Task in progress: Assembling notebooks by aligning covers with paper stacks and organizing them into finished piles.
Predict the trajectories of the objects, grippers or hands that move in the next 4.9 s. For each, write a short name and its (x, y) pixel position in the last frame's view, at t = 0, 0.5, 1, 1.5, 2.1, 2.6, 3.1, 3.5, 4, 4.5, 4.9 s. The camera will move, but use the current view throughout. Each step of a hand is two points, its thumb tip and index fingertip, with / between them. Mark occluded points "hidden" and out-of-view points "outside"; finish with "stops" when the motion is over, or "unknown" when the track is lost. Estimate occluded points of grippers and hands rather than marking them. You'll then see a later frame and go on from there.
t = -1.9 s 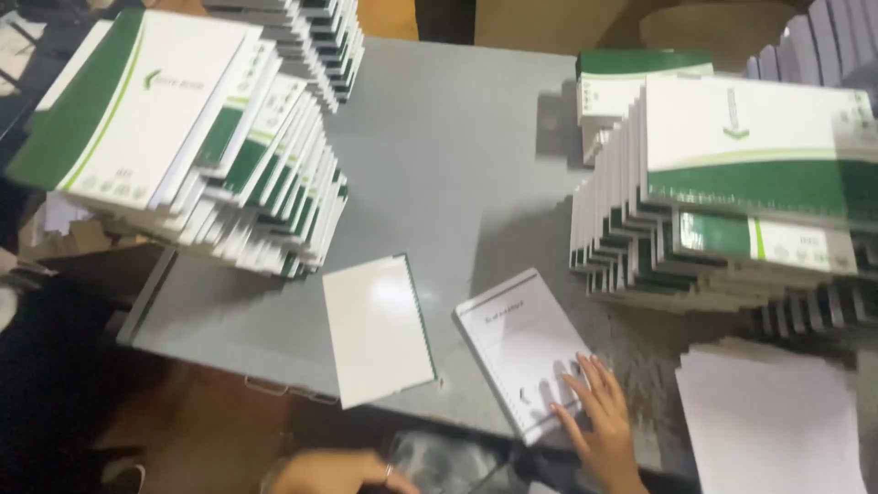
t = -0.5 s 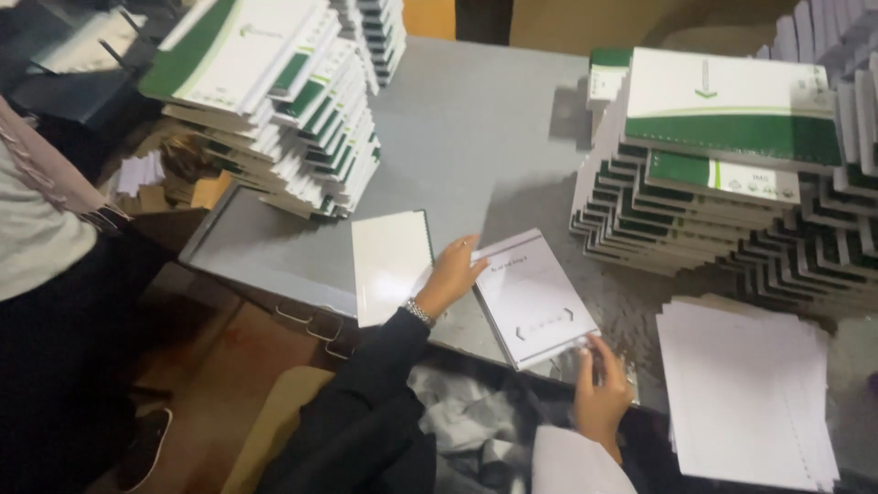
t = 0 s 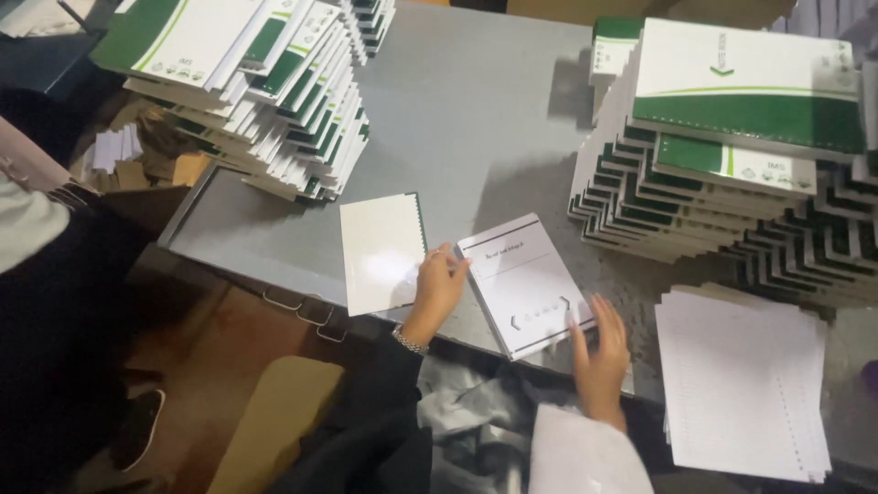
punched paper block with printed title page: (525, 285) (524, 289) (506, 291) (525, 319) (522, 321) (515, 322) (498, 313) (497, 308) (528, 277) (529, 291) (496, 324)
cream punched back cover: hidden hidden hidden hidden hidden (576, 320) (556, 313) (478, 370) stops
left hand: (469, 259)/(462, 273) (467, 272)/(453, 303) (468, 334)/(477, 351) (448, 334)/(456, 349) (474, 351)/(466, 351) (472, 345)/(440, 360) (459, 338)/(454, 345) (465, 330)/(467, 318) (507, 332)/(504, 309) (455, 288)/(502, 279) (481, 322)/(482, 300)
right hand: (573, 325)/(591, 301) (559, 324)/(581, 300) (522, 365)/(563, 332) (558, 397)/(576, 370) (530, 395)/(571, 360) (542, 395)/(580, 356) (526, 395)/(555, 346) (589, 492)/(583, 429) (545, 369)/(565, 326) (550, 375)/(543, 341) (535, 367)/(553, 334)

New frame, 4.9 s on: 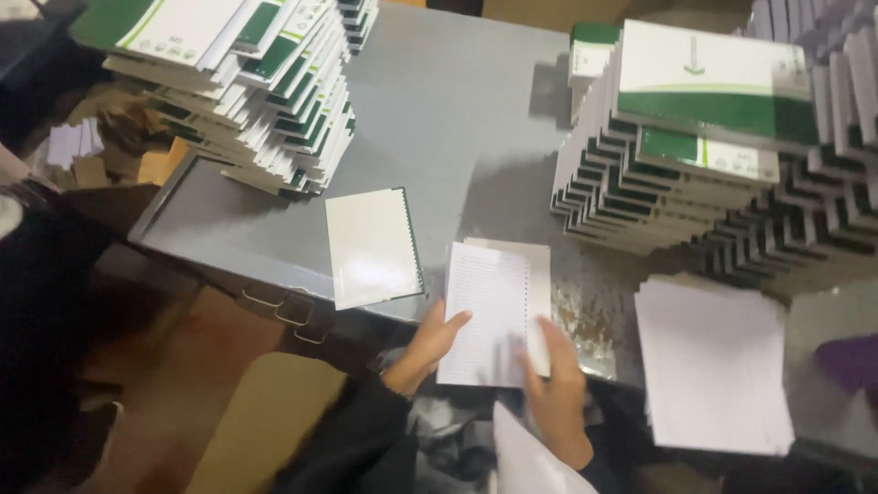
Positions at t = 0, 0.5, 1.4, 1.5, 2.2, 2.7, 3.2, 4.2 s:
punched paper block with printed title page: (486, 314) (527, 314) (541, 315) (532, 321) (518, 318) (508, 317) (516, 309) (517, 310)
left hand: (470, 312)/(470, 292) (504, 318)/(501, 295) (495, 334)/(498, 326) (496, 338)/(498, 319) (491, 316)/(486, 294) (510, 291)/(516, 297) (527, 302)/(529, 305) (529, 301)/(532, 302)
right hand: (524, 354)/(541, 322) (549, 327)/(553, 313) (556, 329)/(566, 310) (556, 333)/(555, 314) (546, 336)/(544, 323) (569, 322)/(536, 309) (526, 312)/(549, 284) (529, 312)/(548, 284)

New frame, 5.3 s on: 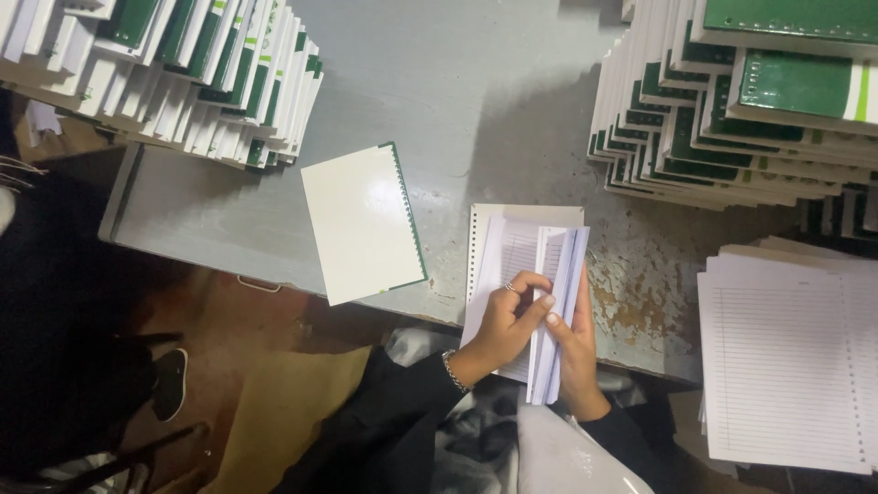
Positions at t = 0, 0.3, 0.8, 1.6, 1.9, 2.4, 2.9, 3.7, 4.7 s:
punched paper block with printed title page: (538, 307) (538, 307) (536, 308) (538, 309) (538, 309) (536, 310) (555, 315) (544, 285) (532, 313)
thin bunch of lined sheets: hidden hidden hidden hidden hidden hidden (521, 327) (550, 412) (843, 479)
left hand: (550, 298)/(551, 292) (549, 297)/(551, 291) (549, 299)/(553, 295) (549, 296)/(553, 294) (535, 293)/(551, 287) (549, 297)/(552, 298) (535, 286)/(538, 293) (486, 327)/(499, 300) (470, 347)/(465, 348)
right hand: (547, 312)/(578, 263) (548, 312)/(578, 261) (547, 313)/(576, 262) (548, 313)/(579, 262) (547, 315)/(578, 264) (547, 314)/(579, 263) (599, 322)/(597, 298) (579, 337)/(576, 319) (821, 402)/outside

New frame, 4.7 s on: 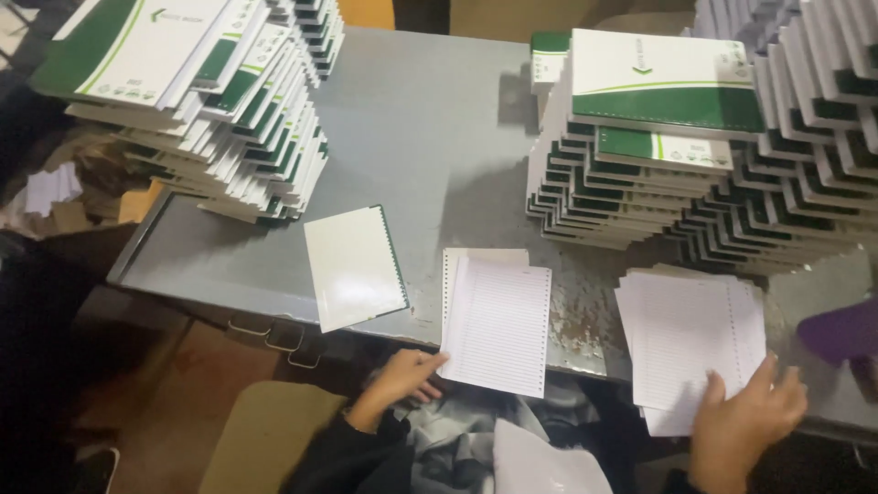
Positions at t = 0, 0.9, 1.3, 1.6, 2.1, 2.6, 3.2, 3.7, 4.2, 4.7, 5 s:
punched paper block with printed title page: (497, 327) (557, 298) (643, 328) (545, 315) (500, 321) (513, 354) (630, 339) (503, 328) (520, 309) (511, 313) (511, 315)
cream punched back cover: (473, 257) (491, 322) (487, 308) (446, 286) (446, 273) (446, 273) (493, 291) (479, 270) stops
left hand: (448, 357)/(442, 368) (451, 318)/(461, 296) (472, 346)/(462, 298) (433, 311)/(447, 310) (455, 330)/(458, 324) (450, 335)/(453, 352) (468, 320)/(476, 302) (458, 332)/(464, 320) (454, 303)/(451, 284) stops
right hand: (715, 375)/(773, 360) (587, 355)/(583, 352) (669, 364)/(670, 338) (608, 345)/(595, 319) (541, 352)/(543, 338) (563, 378)/(563, 355) (664, 365)/(671, 340) (547, 349)/(547, 329) (568, 341)/(578, 314) (550, 332)/(556, 306) (554, 329)/(553, 305)

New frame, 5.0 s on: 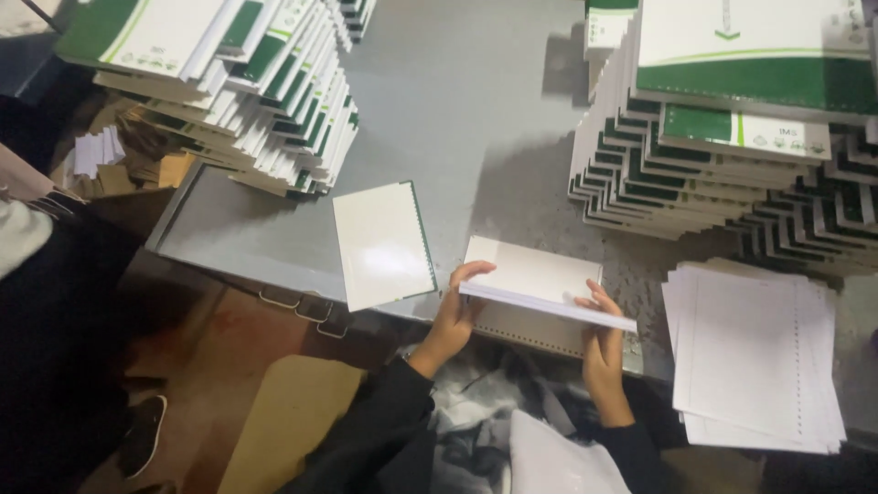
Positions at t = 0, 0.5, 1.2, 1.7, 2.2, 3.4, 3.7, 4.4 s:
punched paper block with printed title page: (546, 306) (548, 304) (540, 283) (527, 295) (525, 294) (527, 294) (526, 296) (523, 301)
left hand: (485, 296)/(487, 268) (478, 291)/(485, 277) (464, 287)/(463, 267) (464, 293)/(458, 278) (460, 282)/(458, 279) (455, 281)/(462, 277) (455, 282)/(463, 280) (389, 319)/(381, 272)
right hand: (592, 324)/(593, 297) (601, 329)/(605, 311) (599, 326)/(609, 305) (581, 334)/(593, 317) (587, 333)/(596, 318) (599, 332)/(608, 318) (600, 331)/(607, 318) (600, 337)/(599, 316)

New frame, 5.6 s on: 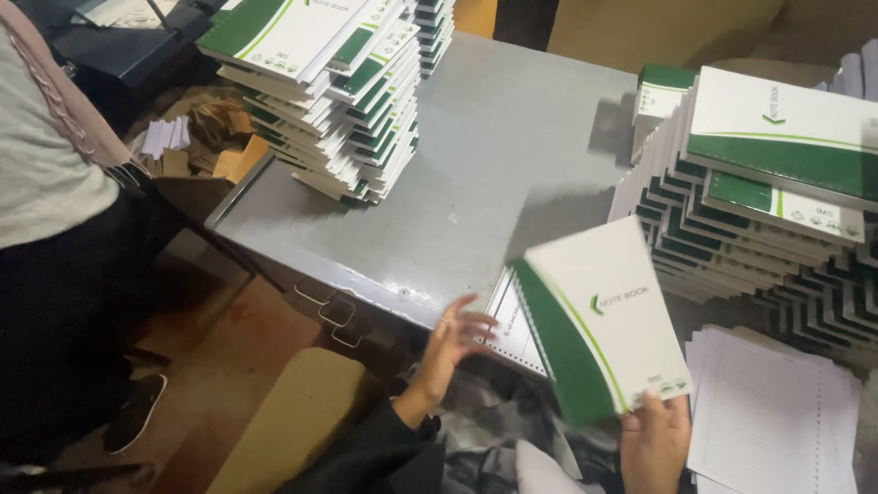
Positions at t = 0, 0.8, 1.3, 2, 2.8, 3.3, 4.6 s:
green and white notebook front cover: (601, 320) (557, 327) (551, 329) (545, 357) (532, 378) (550, 345) (552, 340)
punched paper block with printed title page: (510, 324) hidden hidden hidden hidden (559, 322) (558, 326)
left hand: (452, 318)/(478, 296) (498, 323)/(490, 293) (490, 327)/(483, 302) (449, 339)/(457, 354) (477, 368)/(479, 362) (475, 340)/(466, 313) (484, 320)/(477, 295)
right hand: (645, 393)/(662, 364) (596, 341)/(630, 324) (622, 358)/(647, 340) (626, 400)/(640, 381) (592, 419)/(597, 421) (596, 390)/(612, 382) (623, 402)/(717, 408)

